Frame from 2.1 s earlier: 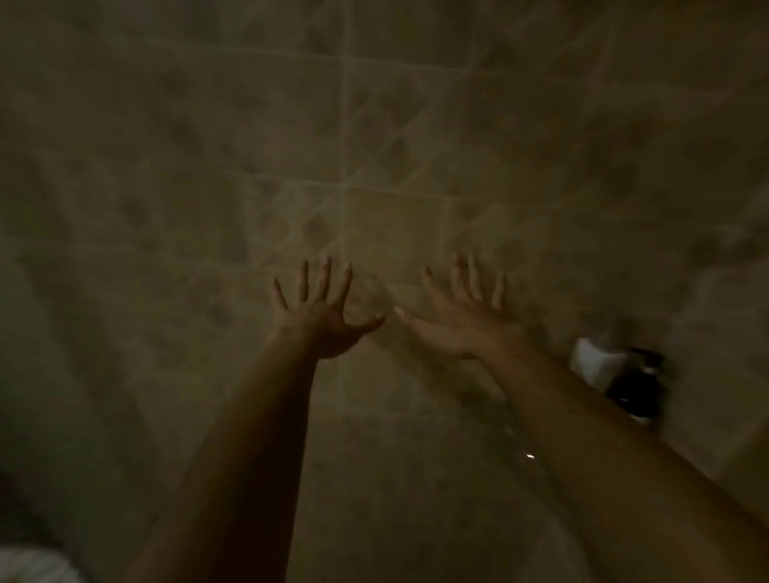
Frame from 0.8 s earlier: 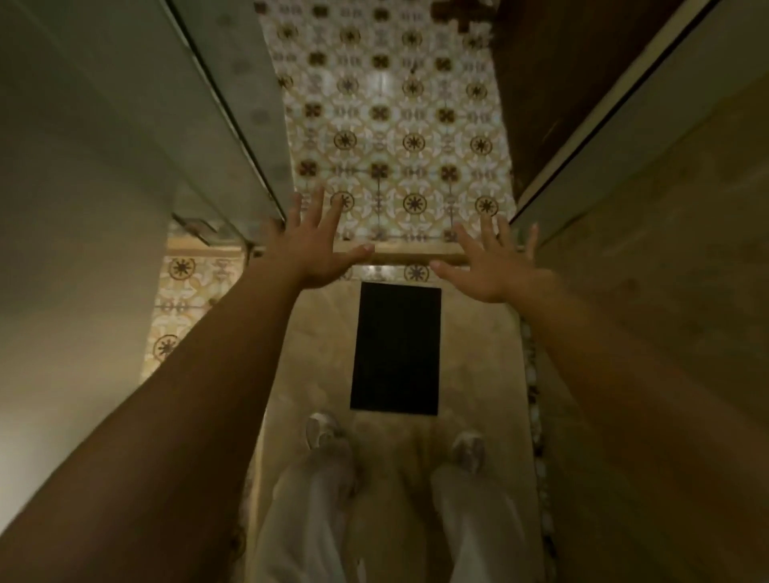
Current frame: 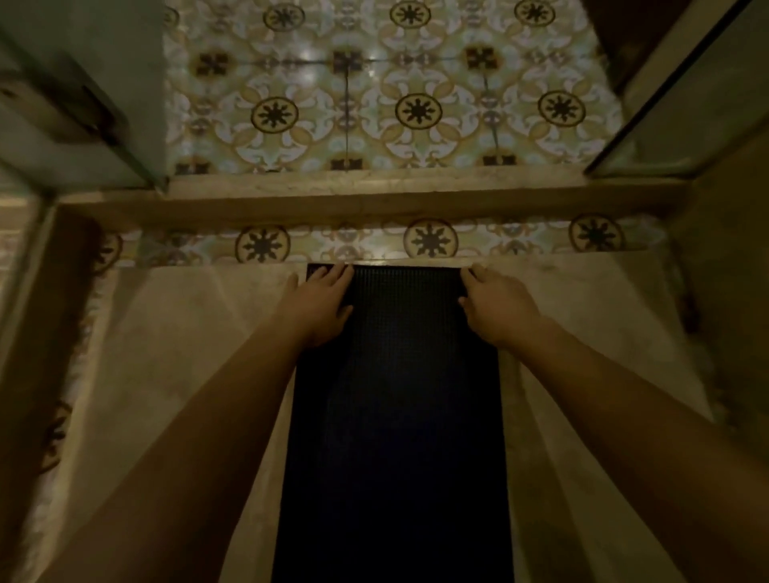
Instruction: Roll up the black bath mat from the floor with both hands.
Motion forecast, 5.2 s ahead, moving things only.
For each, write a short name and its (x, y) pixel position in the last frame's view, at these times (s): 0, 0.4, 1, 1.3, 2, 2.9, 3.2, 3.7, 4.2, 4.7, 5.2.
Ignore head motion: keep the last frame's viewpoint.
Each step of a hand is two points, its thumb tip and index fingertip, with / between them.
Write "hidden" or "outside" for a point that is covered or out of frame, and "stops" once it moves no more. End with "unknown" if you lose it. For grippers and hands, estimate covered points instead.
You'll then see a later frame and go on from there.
black bath mat: (394, 427) (397, 375) (394, 381) (395, 377) (394, 340) (394, 348) (394, 354) (396, 364) (396, 376) (398, 384) (397, 391)
left hand: (352, 305)/(350, 262) (348, 286)/(349, 252) (341, 286)/(329, 290) (345, 291)/(349, 271) (339, 273)/(349, 243) (337, 283)/(350, 246) (337, 282)/(344, 257) (334, 285)/(345, 261) (337, 286)/(345, 273) (338, 294)/(345, 280) (331, 295)/(336, 286)
right hand: (462, 298)/(465, 272) (454, 289)/(459, 268) (442, 283)/(456, 282) (441, 283)/(435, 269) (449, 262)/(437, 245) (456, 268)/(442, 253) (458, 274)/(443, 258) (461, 276)/(446, 261) (458, 283)/(450, 273) (453, 294)/(447, 276) (456, 298)/(450, 279)

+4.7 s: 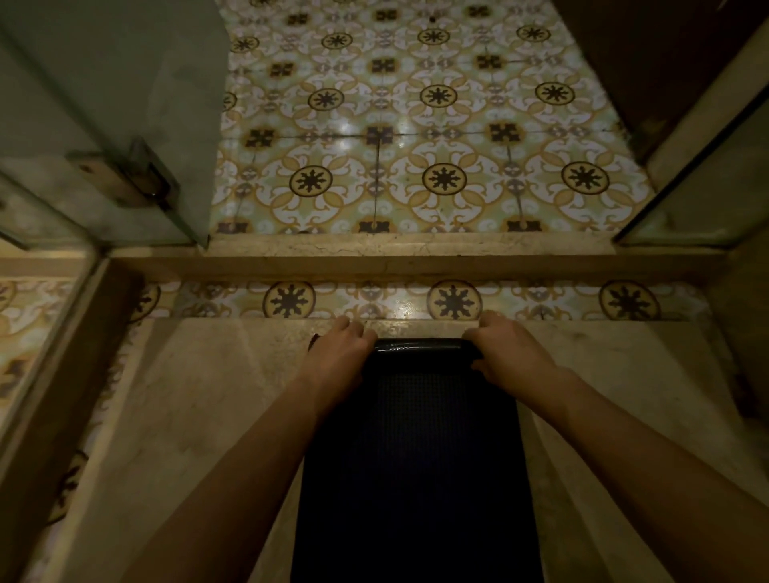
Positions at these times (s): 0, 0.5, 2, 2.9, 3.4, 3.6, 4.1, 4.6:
black bath mat: (417, 462) (416, 467) (415, 478) (414, 474) (416, 477) (416, 478) (418, 484) (415, 488)
left hand: (359, 356)/(366, 341) (352, 357)/(357, 347) (349, 370)/(355, 354) (344, 359)/(349, 352) (351, 375)/(357, 362) (346, 378)/(357, 368) (348, 387)/(360, 369) (350, 399)/(359, 375)
right hand: (477, 361)/(471, 342) (481, 367)/(474, 346) (489, 377)/(478, 363) (497, 373)/(482, 360) (498, 385)/(480, 370) (493, 393)/(481, 378) (490, 394)/(479, 376) (492, 401)/(476, 370)

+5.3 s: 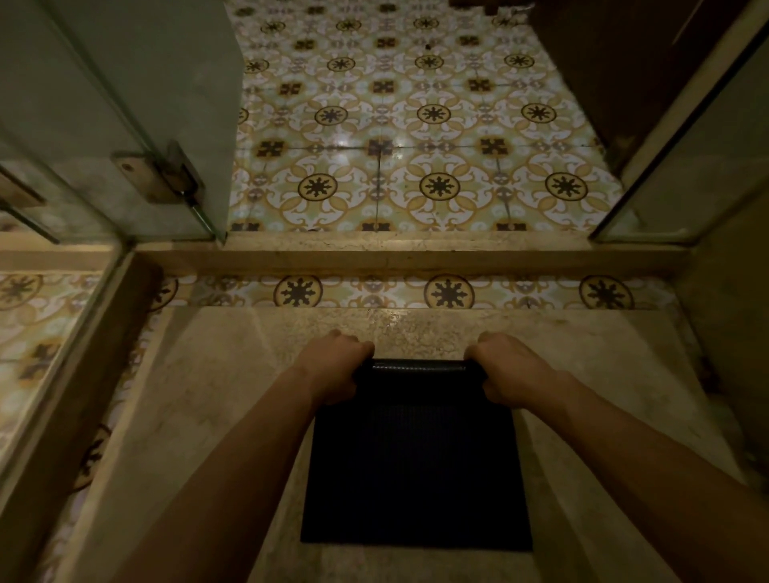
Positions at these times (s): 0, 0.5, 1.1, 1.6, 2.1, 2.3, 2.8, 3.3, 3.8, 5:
black bath mat: (417, 451) (420, 420) (420, 428) (421, 432) (420, 433) (417, 425) (422, 398) (423, 403) stops
left hand: (357, 377)/(368, 356) (358, 368)/(368, 341) (361, 378)/(368, 358) (355, 387)/(362, 369) (353, 389)/(369, 374) (357, 379)/(370, 365) (359, 368)/(371, 351) (360, 374)/(371, 353) (359, 382)/(367, 358) (361, 402)/(368, 374)
right hand: (487, 383)/(474, 366) (488, 370)/(476, 350) (491, 382)/(478, 365) (486, 393)/(474, 367) (485, 399)/(473, 371) (483, 392)/(476, 364) (489, 371)/(479, 350) (491, 379)/(483, 357) (492, 392)/(481, 365) (503, 399)/(490, 371)

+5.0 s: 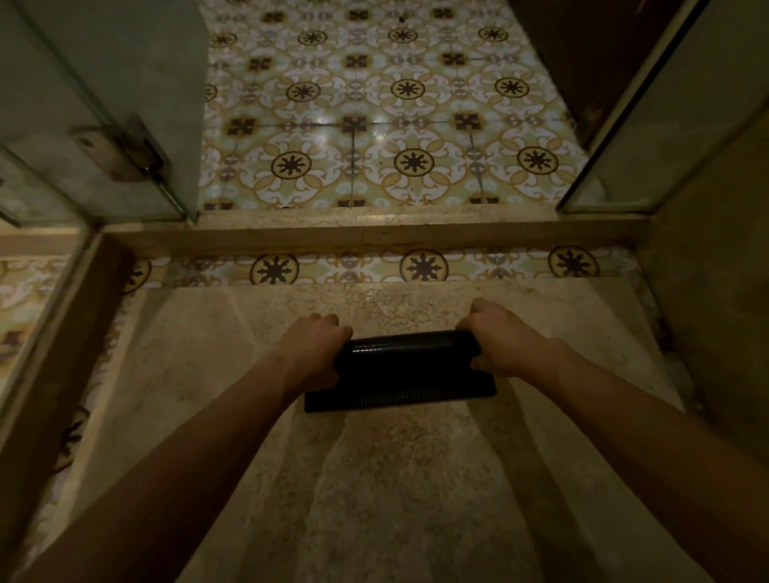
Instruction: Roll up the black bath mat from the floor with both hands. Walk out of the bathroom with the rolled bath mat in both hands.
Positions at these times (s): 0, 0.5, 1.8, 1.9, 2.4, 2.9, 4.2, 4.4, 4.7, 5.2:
black bath mat: (402, 368) (403, 375) hidden hidden hidden hidden outside outside outside outside
right hand: (473, 360)/(461, 335) (473, 377)/(462, 346) unknown

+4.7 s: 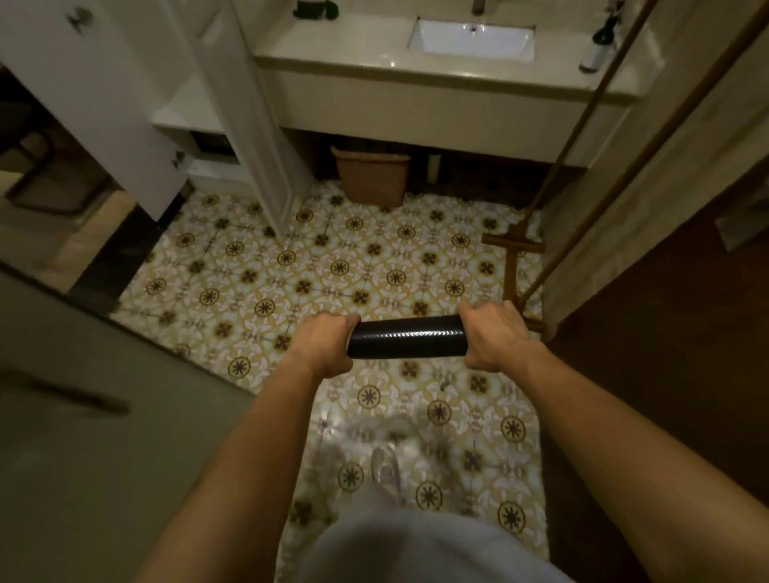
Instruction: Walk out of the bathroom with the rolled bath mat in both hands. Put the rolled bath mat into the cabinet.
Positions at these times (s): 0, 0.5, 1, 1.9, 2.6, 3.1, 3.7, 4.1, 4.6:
black bath mat: (407, 338) (362, 245) (307, 166) (128, 110) (74, 61) (76, 25) outside (157, 15) (208, 56)
left hand: (347, 356)/(355, 329) (315, 271)/(319, 248) (279, 201)/(274, 181) (104, 142)/(93, 123) (49, 85)/(41, 68) (36, 36)/(43, 16) outside (126, 9)/(133, 21) (185, 48)/(188, 51)
right hand: (467, 352)/(463, 318) (411, 249)/(405, 226) (349, 156)/(337, 139) (175, 104)/(163, 92) (118, 57)/(107, 48) (123, 33)/(122, 28) outside (180, 11)/(191, 19) (228, 57)/(235, 64)

